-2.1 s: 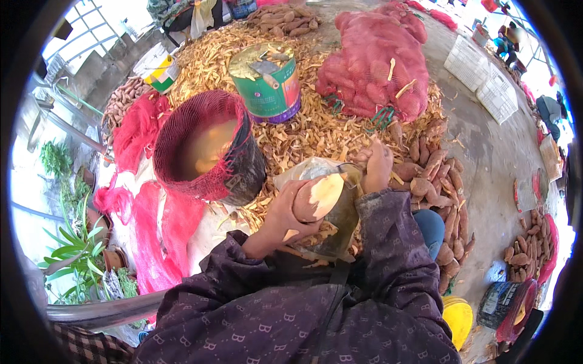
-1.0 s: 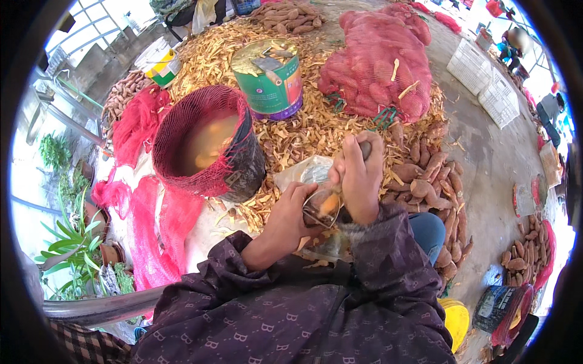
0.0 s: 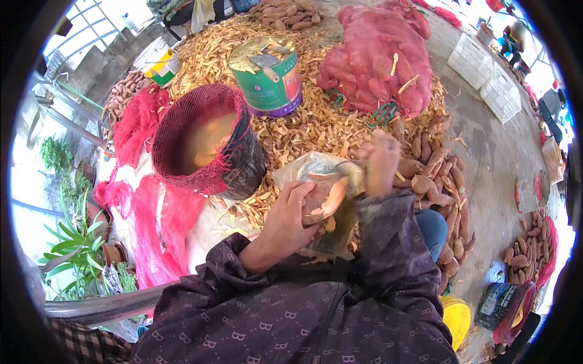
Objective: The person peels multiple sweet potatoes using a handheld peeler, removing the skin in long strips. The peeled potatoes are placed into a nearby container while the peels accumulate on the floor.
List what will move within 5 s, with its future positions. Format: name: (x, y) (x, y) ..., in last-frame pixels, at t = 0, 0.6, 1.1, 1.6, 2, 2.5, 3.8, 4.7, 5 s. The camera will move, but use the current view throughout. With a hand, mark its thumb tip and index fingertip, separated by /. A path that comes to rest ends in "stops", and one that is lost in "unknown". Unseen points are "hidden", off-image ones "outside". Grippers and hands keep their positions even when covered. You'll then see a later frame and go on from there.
metal handheld peeler: (355, 169) (338, 182) (334, 185) (367, 183) (353, 181) (337, 182) (344, 165) (339, 181) (395, 154)
left hand: (323, 221)/(311, 183) (322, 220)/(304, 181) (326, 224)/(308, 184) (324, 222)/(307, 181) (320, 215)/(308, 177) (323, 218)/(308, 180) (327, 210)/(307, 176) (326, 220)/(302, 172) (324, 222)/(299, 174)
right hand: (386, 134)/(387, 139) (361, 135)/(365, 140) (363, 137)/(368, 140) (398, 131)/(402, 135) (374, 125)/(379, 129) (357, 128)/(362, 131) (377, 124)/(384, 127) (374, 136)/(382, 138) (423, 127)/(426, 132)

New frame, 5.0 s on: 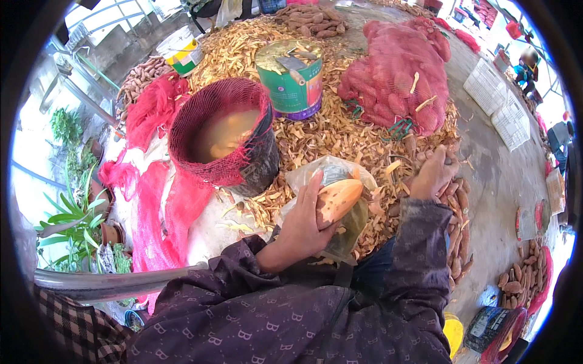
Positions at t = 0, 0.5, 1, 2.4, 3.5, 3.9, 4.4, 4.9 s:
sweet potato: (337, 201) (340, 202) (324, 197) (331, 196) (336, 202) (332, 204) (335, 194) (325, 210)
metal handheld peeler: (407, 164) (404, 163) (391, 168) (345, 179) (351, 187) (401, 196) (365, 211) (357, 204)
left hand: (336, 222)/(318, 172) (336, 223)/(323, 177) (328, 221)/(322, 181) (338, 216)/(334, 178) (342, 221)/(324, 173) (335, 224)/(329, 184) (318, 184)/(328, 171) (334, 239)/(335, 195)
right hand: (435, 140)/(438, 146) (431, 139)/(433, 144) (419, 146)/(423, 150) (379, 139)/(385, 143) (383, 145)/(389, 148) (423, 161)/(423, 161) (343, 205)/(358, 200) (386, 153)/(387, 160)

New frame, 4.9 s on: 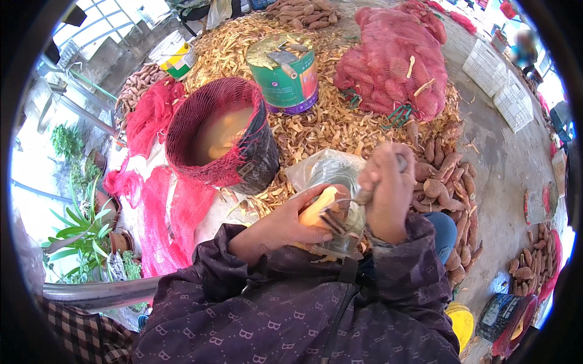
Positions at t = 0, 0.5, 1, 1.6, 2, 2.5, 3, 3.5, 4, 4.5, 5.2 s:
sweet potato: (323, 207) (324, 206) (316, 201) (314, 197) (320, 195) (315, 188) (322, 191) (320, 189) (318, 192) (317, 198) (321, 203)
metal handheld peeler: (356, 199) (384, 163) (382, 170) (348, 182) (363, 153) (361, 168) (352, 180) (344, 184) (344, 185) (340, 192) (371, 165)
left hand: (333, 236)/(334, 190) (330, 230)/(332, 187) (320, 205)/(322, 187) (319, 215)/(309, 175) (329, 208)/(316, 171) (329, 214)/(322, 178) (332, 210)/(328, 174) (329, 212)/(324, 169) (329, 220)/(335, 185) (309, 177)/(333, 189) (313, 180)/(333, 195)
right hand: (384, 143)/(386, 151) (410, 123)/(411, 131) (418, 128)/(419, 136) (373, 132)/(374, 140) (391, 115)/(393, 122) (398, 118)/(398, 127) (388, 125)/(390, 132) (378, 126)/(378, 130) (375, 126)/(379, 133) (376, 132)/(378, 139) (399, 127)/(400, 135)

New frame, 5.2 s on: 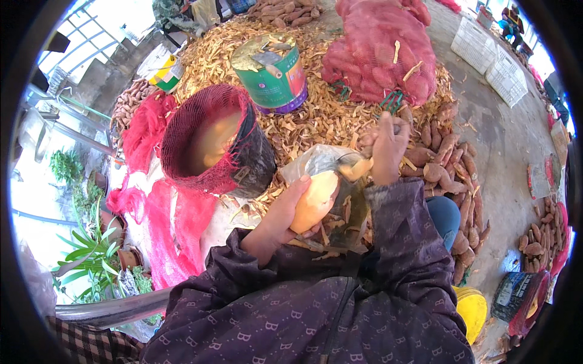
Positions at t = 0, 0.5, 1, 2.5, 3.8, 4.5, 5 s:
metal handheld peeler: (361, 157) (359, 161) (365, 155) (379, 158) (383, 159) (361, 162) (376, 152)
left hand: (303, 179)/(325, 192) (294, 177)/(321, 192) (290, 176)/(318, 189) (294, 178)/(309, 173) (297, 173)/(315, 184) (297, 174)/(318, 181) (301, 177)/(314, 180)
right hand: (385, 115)/(387, 123) (381, 116)/(383, 124) (391, 117)/(392, 125) (415, 123)/(416, 131) (412, 111)/(412, 119) (397, 114)/(401, 123) (403, 110)/(405, 118)

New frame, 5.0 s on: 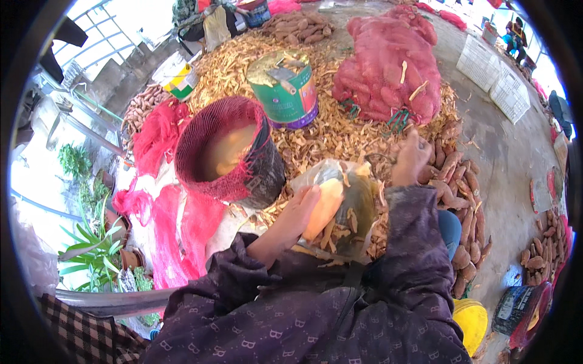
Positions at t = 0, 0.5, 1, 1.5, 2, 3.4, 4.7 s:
sweet potato: (322, 207) (315, 209) (311, 205) (315, 200) (323, 209) (320, 207) (332, 221)
metal handheld peeler: (383, 166) (346, 187) (344, 181) (383, 179) (373, 178) (362, 163) (360, 191)
left hand: (313, 186)/(324, 190) (310, 186)/(327, 203) (305, 183)/(329, 198) (325, 211)/(314, 186) (333, 220)/(317, 190) (321, 209)/(324, 192) (321, 196)/(343, 212)
right hand: (409, 126)/(410, 134) (374, 135)/(377, 141) (372, 131)/(376, 139) (403, 144)/(403, 153) (394, 138)/(394, 147) (377, 120)/(381, 128) (402, 130)/(401, 133)

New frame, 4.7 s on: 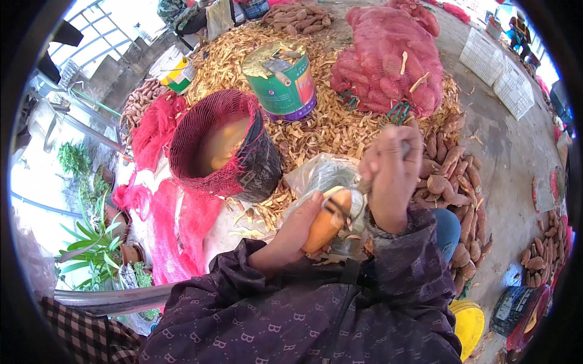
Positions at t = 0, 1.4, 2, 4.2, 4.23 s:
sweet potato: (327, 220) (338, 200) (345, 208) (343, 214) (343, 214)
metal handheld peeler: (356, 191) (352, 200) (395, 175) (380, 187) (386, 184)
left hand: (315, 194)/(339, 211) (326, 178)/(350, 189) (336, 186)/(356, 202) (345, 230)/(353, 201) (344, 231)/(353, 203)
right hand: (404, 128)/(402, 130) (386, 137)/(385, 143) (426, 129)/(424, 139) (422, 127)/(415, 135) (427, 127)/(420, 135)

